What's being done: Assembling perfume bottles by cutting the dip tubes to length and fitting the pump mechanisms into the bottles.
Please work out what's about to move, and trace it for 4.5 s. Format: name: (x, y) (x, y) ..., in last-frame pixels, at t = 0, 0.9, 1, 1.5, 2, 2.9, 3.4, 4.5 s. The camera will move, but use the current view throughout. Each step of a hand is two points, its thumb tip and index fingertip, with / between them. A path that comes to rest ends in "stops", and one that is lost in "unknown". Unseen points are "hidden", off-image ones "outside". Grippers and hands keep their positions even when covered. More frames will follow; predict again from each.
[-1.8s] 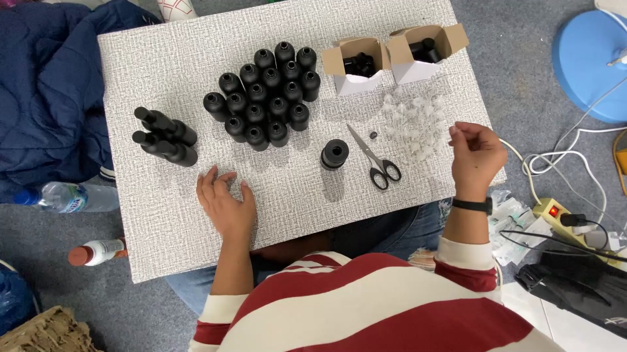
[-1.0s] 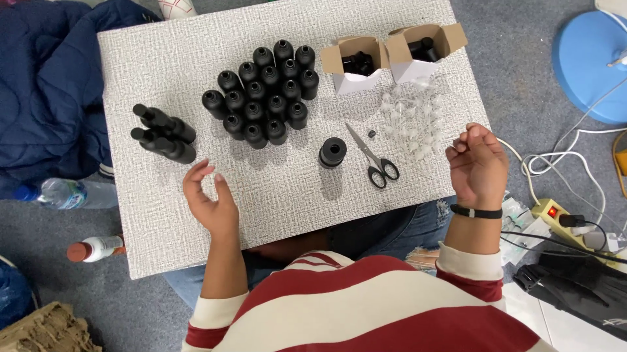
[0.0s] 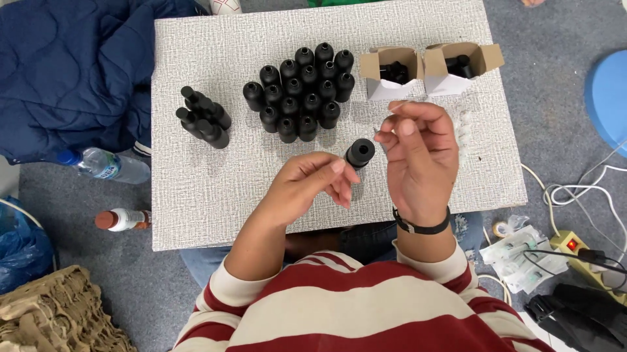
clear spray pump with dip tube: (378, 133) (361, 160) (360, 159) (327, 114) (343, 145) (290, 132) (294, 139) (345, 173)
black-handled scissors: (401, 162) (401, 162) (401, 162) (401, 162) (401, 162) (395, 166) (410, 159) (377, 161)
left hand: (339, 164)/(354, 177) (344, 144)/(348, 125) (346, 139)/(351, 124) (333, 130)/(332, 121) (329, 142)/(329, 135) (280, 130)/(278, 127) (261, 125)/(264, 120) (349, 165)/(351, 154)
right hand: (408, 122)/(409, 108) (377, 144)/(381, 135) (374, 148)/(380, 138) (331, 172)/(333, 163) (387, 166)/(389, 154) (403, 186)/(414, 187) (405, 183)/(406, 178) (341, 185)/(355, 176)

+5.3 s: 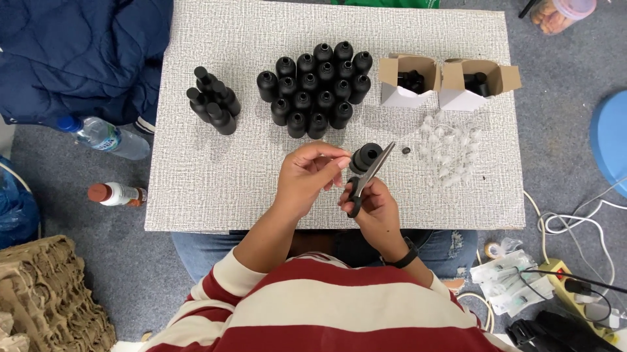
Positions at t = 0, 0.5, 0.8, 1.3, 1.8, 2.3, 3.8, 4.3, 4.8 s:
clear spray pump with dip tube: (345, 161) (346, 162) (345, 161) (345, 162) (344, 164) (346, 165) hidden (376, 188) (385, 182)
black-handled scissors: (367, 178) (358, 181) (357, 181) (352, 186) (352, 185) (353, 184) (366, 195) (393, 194) (403, 190)
left hand: (344, 162)/(344, 152) (344, 163)/(344, 148) (345, 161)/(343, 148) (346, 163)/(344, 150) (347, 163)/(345, 153) (348, 164)/(348, 154) (356, 184)/(361, 172) (389, 185)/(391, 175) (401, 178)/(404, 170)
right hand: (342, 206)/(350, 190) (336, 213)/(346, 197) (335, 228)/(339, 197) (330, 210)/(338, 193) (331, 204)/(342, 198) (332, 202)/(342, 199) (349, 212)/(359, 214) (380, 210)/(389, 225) (391, 202)/(395, 221)

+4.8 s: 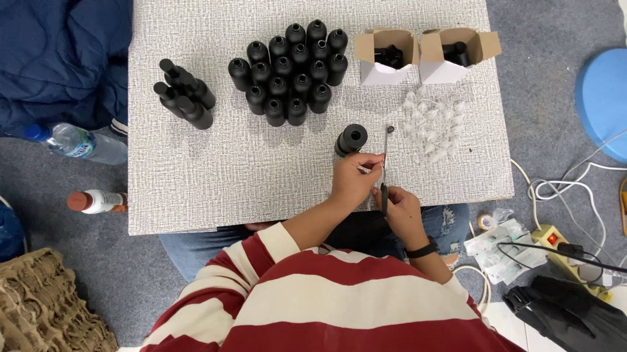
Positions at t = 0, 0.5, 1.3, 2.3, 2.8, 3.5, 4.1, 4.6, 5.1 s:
clear spray pump with dip tube: (364, 169) (365, 172) (350, 153) (336, 199) (337, 203) (344, 193) (352, 186) (382, 174) (376, 155)
black-handled scissors: (384, 176) (385, 177) (382, 152) (353, 146) stops
black perfume bottle: (319, 98) (319, 98) (319, 98) (319, 98) (319, 98) (318, 100) (327, 117) (267, 126) (275, 150)
left hand: (380, 164)/(383, 155) (380, 166)/(383, 158) (348, 157)/(354, 144) (293, 149)/(295, 145) (233, 138)/(238, 136) (318, 108)/(314, 82) (327, 124)/(328, 107) (256, 123)/(243, 111) (273, 155)/(272, 132)
right hand: (373, 189)/(379, 208) (375, 190)/(379, 210) (380, 175)/(393, 172) (338, 196)/(330, 193) (335, 199)/(331, 199) (345, 193)/(340, 194) (355, 188)/(350, 189) (390, 165)/(388, 167) (381, 166)/(387, 152)

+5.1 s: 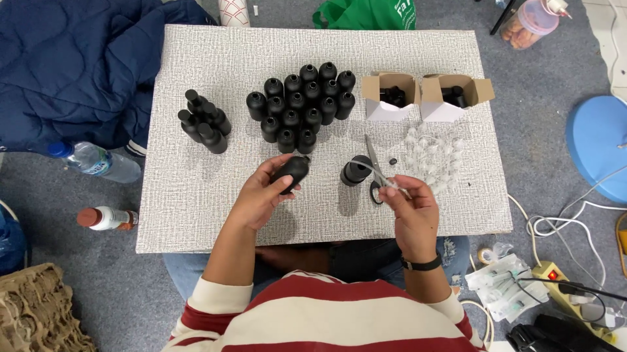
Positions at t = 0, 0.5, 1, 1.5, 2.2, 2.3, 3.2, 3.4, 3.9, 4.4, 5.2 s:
clear spray pump with dip tube: (386, 181) (400, 184) (384, 183) (369, 183) (357, 185) (352, 187) (343, 193) (344, 192) (343, 191) (339, 195) (339, 205)
black perfume bottle: (291, 173) (288, 170) (294, 177) (295, 183) (296, 187) (299, 188) (308, 193) (308, 193) (308, 190) (310, 193) (310, 205)
left hand: (290, 177)/(289, 156) (288, 178)/(287, 158) (292, 182)/(293, 162) (294, 190)/(293, 168) (296, 193)/(295, 173) (301, 198)/(298, 176) (305, 191)/(310, 180) (305, 191)/(309, 180) (307, 191)/(308, 178) (310, 194)/(311, 181) (312, 196)/(312, 198)
right hand: (391, 191)/(396, 178) (407, 195)/(420, 189) (391, 195)/(401, 187) (384, 183)/(378, 181) (369, 185)/(362, 185) (363, 186)/(356, 186) (353, 191)/(346, 189) (353, 190)/(347, 189) (351, 191)/(344, 189) (344, 194)/(339, 191) (341, 202)/(334, 201)

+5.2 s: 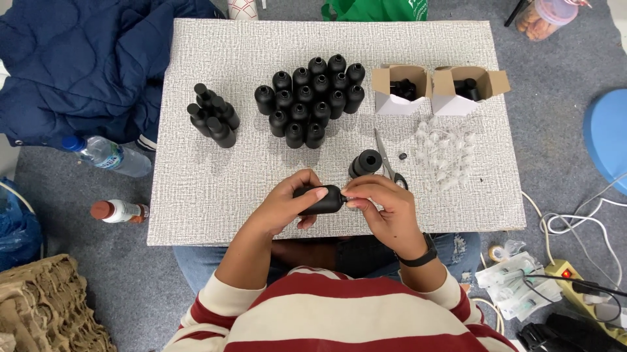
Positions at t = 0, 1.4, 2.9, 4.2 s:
clear spray pump with dip tube: (348, 199) (343, 202) (341, 208) (338, 212)
black perfume bottle: (318, 199) (319, 204) (313, 211) (309, 214)
left hand: (320, 190)/(321, 193) (322, 184)/(320, 199) (318, 192)/(313, 205) (313, 196)/(309, 208)
right hand: (350, 197)/(343, 195) (346, 201)/(342, 201) (338, 212)/(337, 202) (336, 214)/(338, 213)

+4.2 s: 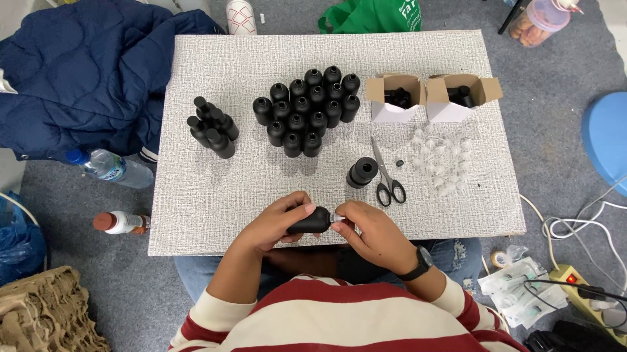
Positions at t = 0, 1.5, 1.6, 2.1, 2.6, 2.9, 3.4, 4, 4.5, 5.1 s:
clear spray pump with dip tube: (337, 218) (353, 189) (354, 188) (353, 180) (352, 175) (351, 172) (354, 171) (328, 165) (322, 171) (321, 173)
black perfume bottle: (309, 221) (325, 195) (326, 193) (322, 185) (322, 183) (323, 182) (327, 182) (323, 172) (320, 175) (318, 180)
left hand: (312, 203)/(309, 215) (324, 176)/(322, 189) (325, 175)/(323, 188) (325, 176)/(323, 177) (329, 182)/(320, 174) (330, 185)/(323, 169) (335, 188)/(336, 164) (335, 183)/(330, 153) (333, 186)/(323, 161) (327, 177)/(324, 168)
right hand: (335, 221)/(337, 220) (358, 190)/(351, 181) (356, 187)/(350, 179) (351, 179)/(350, 173) (351, 174)/(347, 169) (349, 172)/(348, 169) (350, 169)/(350, 169) (383, 168)/(362, 173) (350, 182)/(346, 175) (329, 192)/(323, 170)

